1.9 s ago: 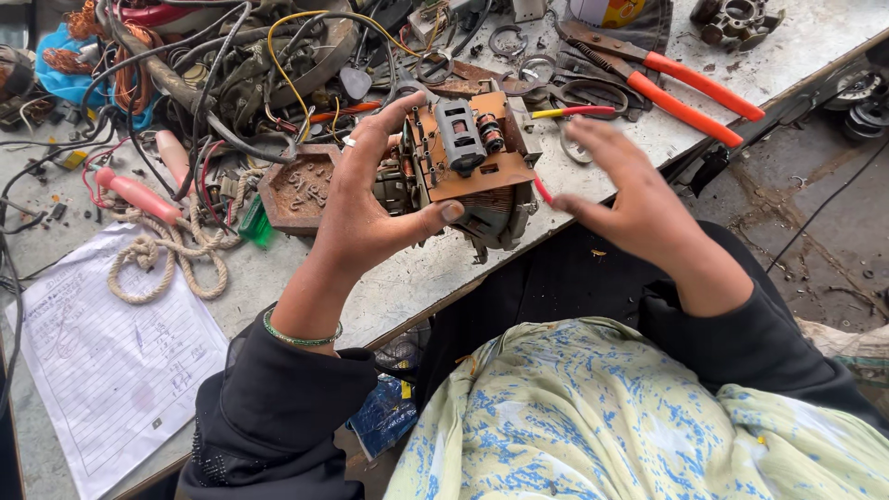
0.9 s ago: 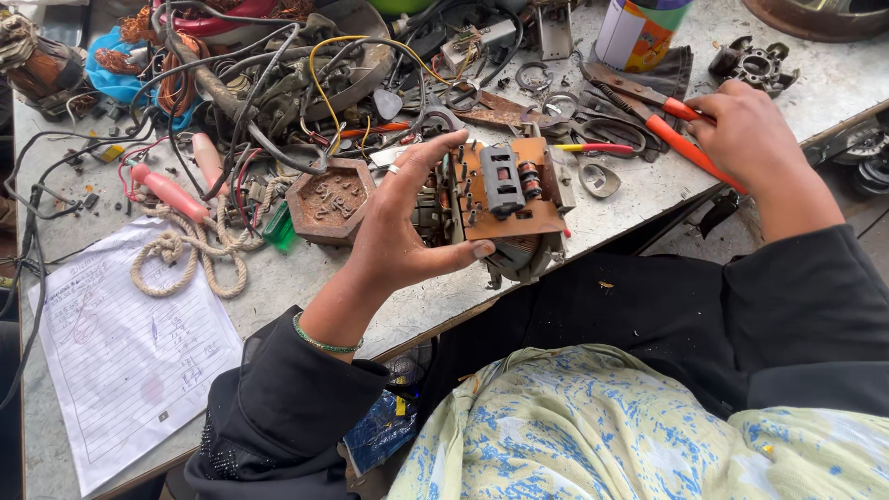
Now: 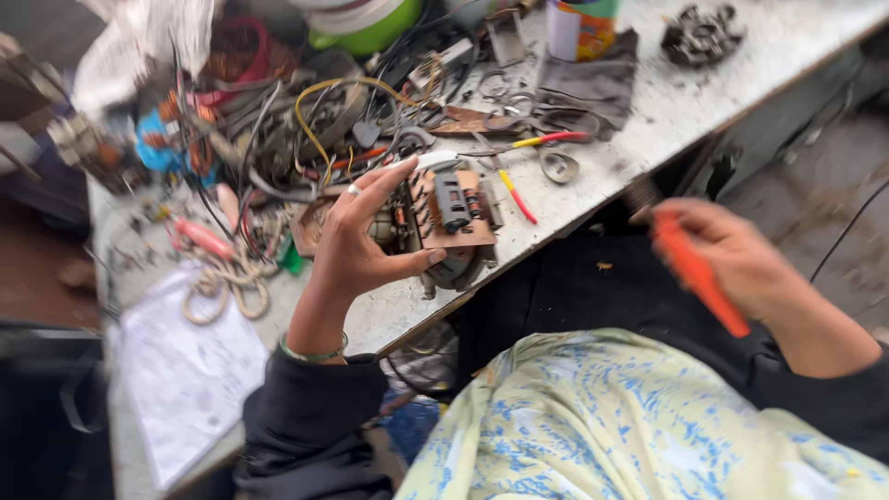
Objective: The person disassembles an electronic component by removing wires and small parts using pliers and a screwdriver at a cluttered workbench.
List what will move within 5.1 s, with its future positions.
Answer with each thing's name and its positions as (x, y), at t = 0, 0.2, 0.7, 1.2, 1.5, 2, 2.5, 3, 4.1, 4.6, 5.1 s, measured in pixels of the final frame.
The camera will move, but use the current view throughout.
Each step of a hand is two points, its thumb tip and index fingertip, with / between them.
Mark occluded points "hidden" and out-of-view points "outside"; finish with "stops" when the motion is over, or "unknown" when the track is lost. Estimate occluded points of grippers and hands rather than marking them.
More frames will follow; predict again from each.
copper coil assembly with brown circuit board: (444, 222) (457, 237) (452, 252) (426, 266) (426, 266) (426, 266) (426, 266) (426, 266) (426, 266) (426, 266) (430, 253)
large orange-handled cutting pliers: (670, 236) (611, 293) (609, 333) (592, 314) (566, 342) (553, 351) (530, 358) (527, 357) (558, 365) (552, 345) (542, 328)
left hand: (437, 255)/(412, 157) (465, 262)/(450, 174) (472, 266)/(451, 186) (608, 393)/(577, 341) (565, 365)/(570, 349) (529, 371)/(543, 372) (502, 367)/(528, 355) (508, 369)/(503, 329) (488, 358)/(480, 339) (475, 229)/(424, 162) (461, 226)/(426, 191)
right hand: (668, 241)/(653, 216) (618, 314)/(599, 291) (608, 347)/(591, 322) (596, 343)/(593, 311) (576, 364)/(575, 339) (572, 384)/(572, 348) (591, 368)/(548, 339) (628, 337)/(543, 330) (612, 317)/(521, 340) (578, 339)/(515, 351) (573, 344)/(528, 338)

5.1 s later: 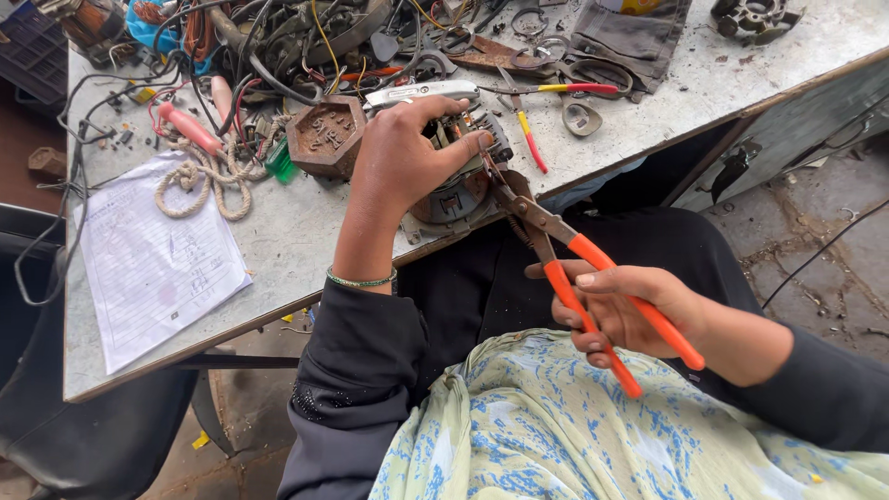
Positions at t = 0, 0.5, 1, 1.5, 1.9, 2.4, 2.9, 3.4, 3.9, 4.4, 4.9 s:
copper coil assembly with brown circuit board: (454, 164) (445, 166) (445, 166) (432, 183) (451, 176) (458, 191) (454, 193) (430, 186) stops
large orange-handled cutting pliers: (560, 250) (565, 231) (588, 222) (630, 200) (628, 235) (651, 244) (632, 268) (590, 286) (570, 291) (593, 244) (581, 255)
left hand: (490, 142)/(459, 104) (474, 123)/(453, 99) (467, 129)/(457, 105) (463, 152)/(452, 99) (469, 149)/(431, 107) (466, 158)/(451, 89) (462, 141)/(445, 125) (454, 136)/(432, 117) (465, 137)/(446, 108) (507, 176)/(477, 149) (601, 317)/(586, 310)
right hand: (586, 279)/(537, 274) (577, 275)/(570, 269) (624, 273)/(604, 208) (641, 258)/(639, 185) (647, 278)/(619, 232) (689, 254)/(641, 234) (646, 299)/(617, 264) (600, 308)/(586, 284) (576, 312)/(574, 297) (589, 279)/(592, 259) (597, 268)/(593, 264)

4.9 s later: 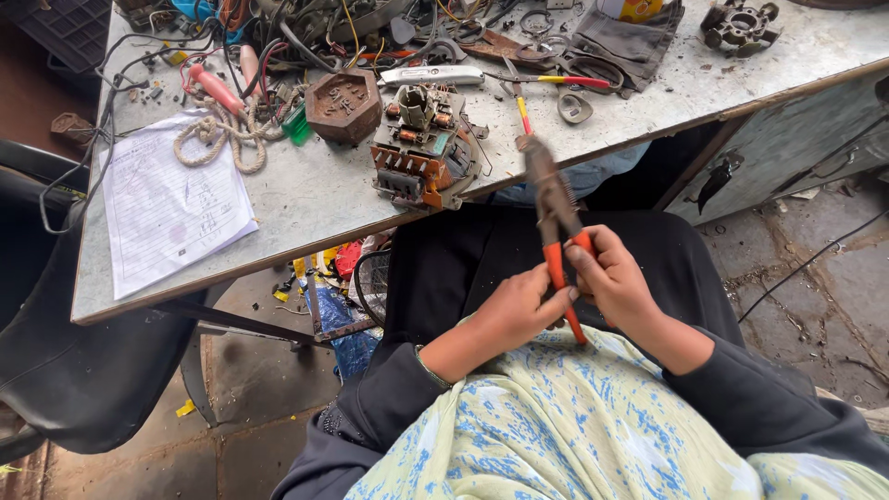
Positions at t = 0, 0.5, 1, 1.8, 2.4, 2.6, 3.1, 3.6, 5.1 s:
large orange-handled cutting pliers: (561, 236) (537, 255) (525, 260) (485, 253) (502, 266) (503, 266) (504, 268) (507, 263) (499, 235)
left hand: (573, 292)/(561, 287) (558, 305)/(551, 304) (546, 313)/(538, 311) (475, 286)/(482, 303) (519, 310)/(521, 312) (522, 312)/(532, 316) (520, 311)/(540, 322) (524, 299)/(551, 310) (543, 267)/(574, 257)
right hand: (575, 251)/(572, 248) (550, 266)/(542, 253) (538, 274)/(528, 261) (528, 268)/(508, 247) (532, 276)/(512, 271) (536, 275)/(522, 259) (549, 283)/(533, 254) (546, 286)/(531, 233) (581, 305)/(530, 195)

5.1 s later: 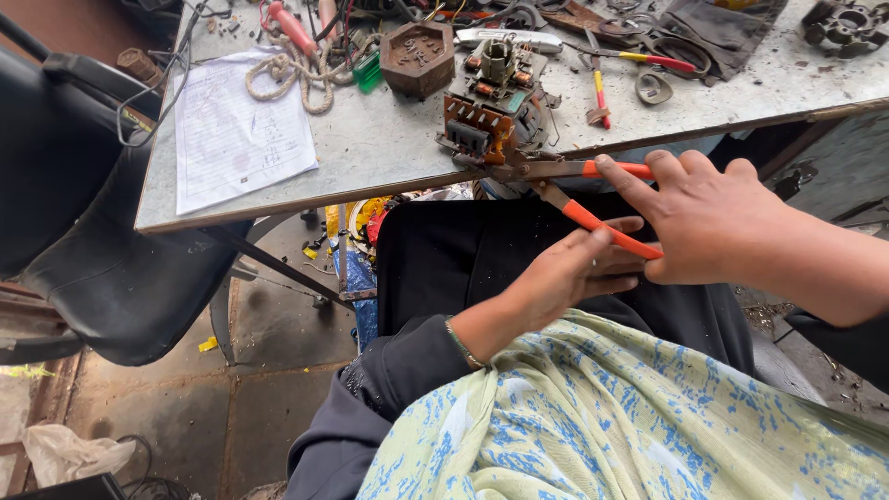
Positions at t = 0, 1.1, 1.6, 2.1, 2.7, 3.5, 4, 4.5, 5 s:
copper coil assembly with brown circuit board: (495, 107) (500, 103) (497, 103) (493, 111) (502, 106) (511, 118) (512, 119) (509, 117) (508, 125)
large orange-handled cutting pliers: (576, 187) (571, 177) (569, 175) (605, 183) (742, 39) (718, 20) stops
left hand: (609, 233)/(639, 230) (542, 86)/(511, 25) (535, 94)/(519, 36) (526, 89)/(510, 41) (453, 123)/(452, 89) (490, 160)/(469, 149) (492, 146)/(475, 170) (481, 135)/(481, 169) (484, 157)/(467, 138)
right hand: (642, 279)/(605, 157) (651, 246)/(627, 157) (667, 231)/(616, 171) (696, 258)/(664, 146) (751, 106)/(810, 39) (535, 182)/(545, 154) (525, 169)/(535, 171) (527, 163)/(534, 179) (508, 230)/(540, 160)

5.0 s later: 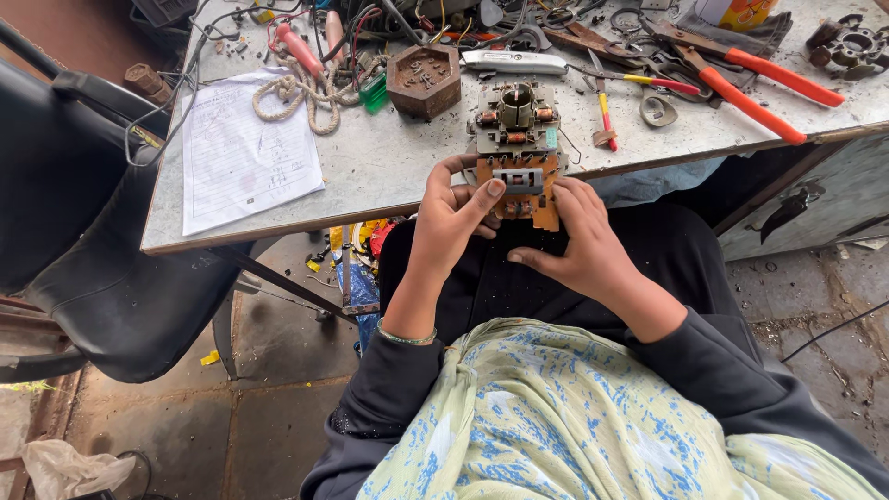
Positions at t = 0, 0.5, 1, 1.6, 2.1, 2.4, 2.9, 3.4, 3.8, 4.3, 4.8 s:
copper coil assembly with brown circuit board: (517, 151) (519, 150) (522, 147) (529, 153) (523, 143) (516, 148) (525, 156) (551, 154) (558, 160) stops
left hand: (494, 185)/(476, 163) (518, 225)/(496, 157) (539, 224)/(508, 168) (531, 222)/(513, 173) (521, 208)/(489, 153) (512, 210)/(470, 155) (517, 214)/(483, 166) (537, 196)/(524, 153) (606, 120)/(582, 64) (571, 95)/(584, 80) (568, 100)/(582, 81)
right hand: (518, 255)/(549, 186) (543, 210)/(561, 154) (580, 204)/(589, 164) (566, 266)/(565, 248) (554, 224)/(560, 180) (543, 232)/(553, 184) (554, 238)/(582, 161) (649, 178)/(620, 143) (628, 173)/(594, 152) (611, 188)/(625, 131) (556, 196)/(598, 125)

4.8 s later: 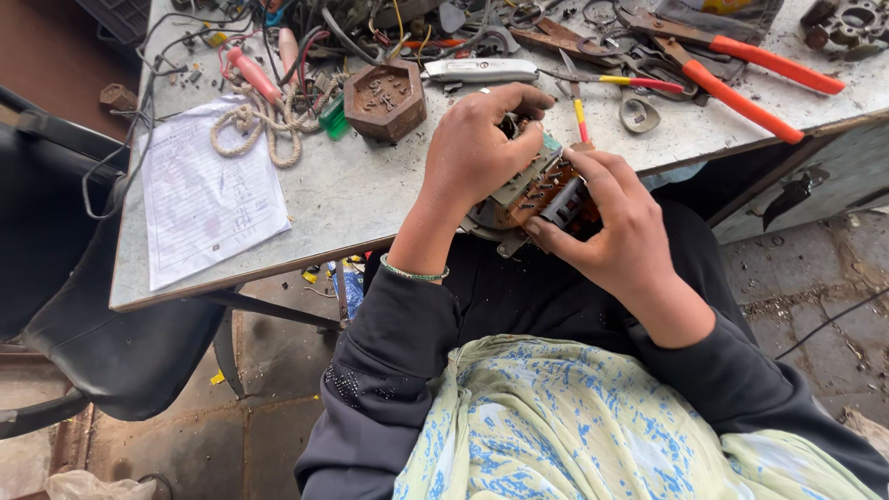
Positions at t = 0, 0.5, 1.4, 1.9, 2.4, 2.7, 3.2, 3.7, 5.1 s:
copper coil assembly with brown circuit board: (535, 190) (528, 192) (523, 195) (511, 167) (488, 146) (489, 142) (480, 132) (476, 136) (481, 158)
left hand: (534, 125)/(548, 102) (529, 127)/(544, 101) (535, 134)/(550, 108) (498, 99)/(506, 92) (474, 79)/(472, 80) (480, 71)/(471, 79) (473, 68)/(471, 79) (460, 47)/(469, 65) (509, 97)/(488, 116)
right hand: (531, 227)/(568, 150) (537, 220)/(568, 158) (535, 238)/(572, 169) (542, 205)/(577, 122) (555, 157)/(572, 100) (575, 136)/(573, 96) (539, 109)/(543, 57) (492, 114)/(510, 38) (570, 153)/(575, 103)

